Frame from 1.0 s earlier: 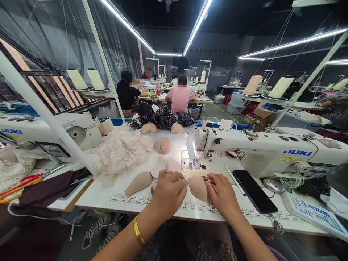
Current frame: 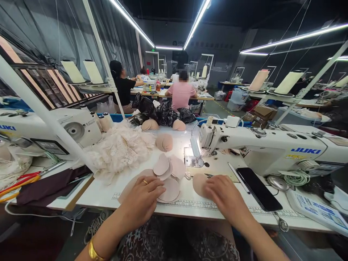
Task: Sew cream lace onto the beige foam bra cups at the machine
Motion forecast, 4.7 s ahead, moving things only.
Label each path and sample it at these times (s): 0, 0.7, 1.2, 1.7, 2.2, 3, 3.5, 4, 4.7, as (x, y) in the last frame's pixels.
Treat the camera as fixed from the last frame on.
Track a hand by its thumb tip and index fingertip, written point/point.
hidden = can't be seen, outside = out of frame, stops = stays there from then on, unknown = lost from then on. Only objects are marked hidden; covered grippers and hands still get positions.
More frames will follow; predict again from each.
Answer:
thick stack of beige foam cups: (203, 186) (208, 188) (204, 187) (211, 185) (206, 186) (203, 184) (204, 186) (205, 187) (201, 185)
fanned stack of beige foam cups: (136, 184) (141, 180) (129, 188) (129, 188) (129, 188) (142, 180) (137, 185) stops
loose bunch of pale pink foam cups: (169, 177) (168, 175) (163, 168) (186, 189) hidden hidden hidden hidden hidden
small stack of beige foam cups: (164, 142) (164, 142) (164, 142) (164, 142) (164, 142) (164, 142) (167, 149) (169, 156) (168, 159)
left hand: (162, 196)/(174, 192) (156, 188)/(162, 186) (163, 185)/(168, 168) (184, 188)/(184, 187) (180, 170)/(189, 172) (143, 172)/(142, 175) unknown
right hand: (217, 187)/(215, 186) (189, 193)/(186, 200) (224, 189)/(223, 186) (201, 202)/(197, 183) (225, 182)/(225, 172) (216, 182)/(212, 179) unknown

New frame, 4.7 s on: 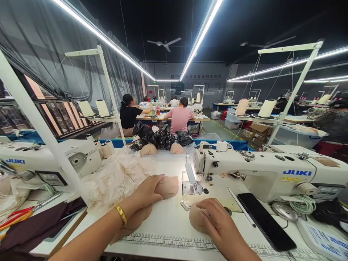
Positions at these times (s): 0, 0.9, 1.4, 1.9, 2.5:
thick stack of beige foam cups: (201, 218) (199, 224) (186, 210) (206, 219) (199, 222)
left hand: (167, 198)/(171, 176) (157, 182)/(162, 184) (127, 218)/(140, 207) (159, 200)/(170, 181) (164, 186)/(169, 182)
right hand: (212, 214)/(204, 210) (186, 185)/(179, 185) (205, 202)/(193, 192) (236, 220)/(222, 203) (188, 194)/(184, 193)

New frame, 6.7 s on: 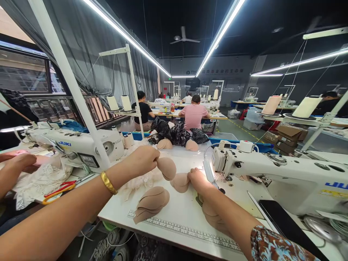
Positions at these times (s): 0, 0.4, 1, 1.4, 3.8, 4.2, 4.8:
white marking pen: (261, 210) (261, 210) (261, 210) (261, 210) (250, 197) outside outside
thick stack of beige foam cups: (213, 216) (213, 216) (213, 216) (213, 216) outside outside outside
fanned stack of beige foam cups: (152, 203) (152, 203) (159, 196) (161, 194) stops
single beige foam cup: (166, 168) (144, 217) (156, 212) (158, 222) hidden hidden hidden
left hand: (158, 161)/(158, 167) (143, 197)/(145, 203) (149, 202)/(164, 190) (165, 208)/(165, 214) outside outside outside

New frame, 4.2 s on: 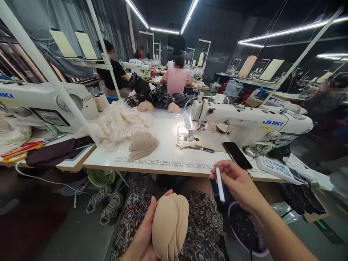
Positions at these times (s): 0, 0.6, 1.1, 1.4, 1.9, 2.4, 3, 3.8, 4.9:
white marking pen: (220, 184) (217, 225) (211, 220) (218, 222) (224, 255) (223, 252) (218, 246) (234, 235) (231, 243)
thick stack of beige foam cups: (171, 225) (194, 260) (191, 255) (182, 257) (185, 255) (184, 251) outside hidden outside
left hand: (165, 197)/(180, 191) (188, 225)/(200, 217) (188, 217)/(204, 220) (182, 218)/(196, 211) (181, 220)/(188, 208) (176, 217)/(189, 208) (180, 233)/(198, 227) unknown
right hand: (223, 168)/(220, 166) (225, 220)/(214, 212) (219, 212)/(208, 207) (224, 216)/(216, 210) (213, 246)/(211, 236) (215, 245)/(214, 231) (227, 259)/(212, 227) (241, 229)/(229, 233) (236, 235)/(227, 246)

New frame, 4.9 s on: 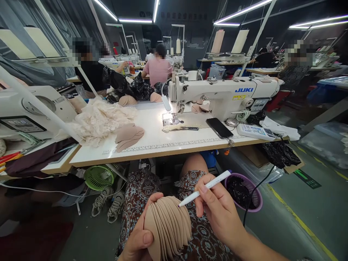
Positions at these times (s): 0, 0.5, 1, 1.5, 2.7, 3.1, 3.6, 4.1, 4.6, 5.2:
white marking pen: (204, 188) (206, 192) (215, 211) (203, 194) (204, 198) (202, 197) (199, 199) (199, 202) (201, 201) (199, 206)
left hand: (157, 234)/(165, 197) (159, 236)/(166, 198) (159, 238)/(166, 199) (160, 237)/(169, 199) (164, 236)/(171, 197) (165, 235)/(173, 198) (166, 236)/(172, 198) stops
right hand: (210, 183)/(205, 195) (210, 187)/(206, 199) (214, 208)/(206, 216) (208, 189)/(203, 201) (207, 195)/(200, 208) (205, 195)/(200, 207) (202, 196)/(197, 208) (202, 200)/(196, 211) (204, 198)/(197, 209) (200, 205)/(194, 215)

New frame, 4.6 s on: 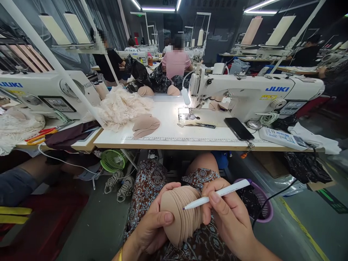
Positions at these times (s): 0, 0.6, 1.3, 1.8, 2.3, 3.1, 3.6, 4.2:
white marking pen: (217, 195) (214, 199) (214, 201) (200, 196) (208, 184) (215, 174) (215, 177) (213, 184)
thick stack of beige foam cups: (181, 214) (180, 214) (180, 214) (182, 202) (179, 181) (173, 209) (174, 213) (175, 214)
left hand: (180, 219)/(186, 188) (181, 220)/(187, 188) (182, 221)/(187, 188) (196, 225)/(189, 169) (167, 192)/(189, 167) (169, 227)/(176, 185) (171, 232)/(179, 188) (172, 235)/(182, 189)
right hand: (221, 193)/(212, 202) (216, 199)/(209, 207) (213, 201)/(206, 208) (195, 209)/(196, 190) (199, 190)/(206, 172) (221, 170)/(216, 180) (221, 168)/(217, 182) (219, 175)/(215, 189)

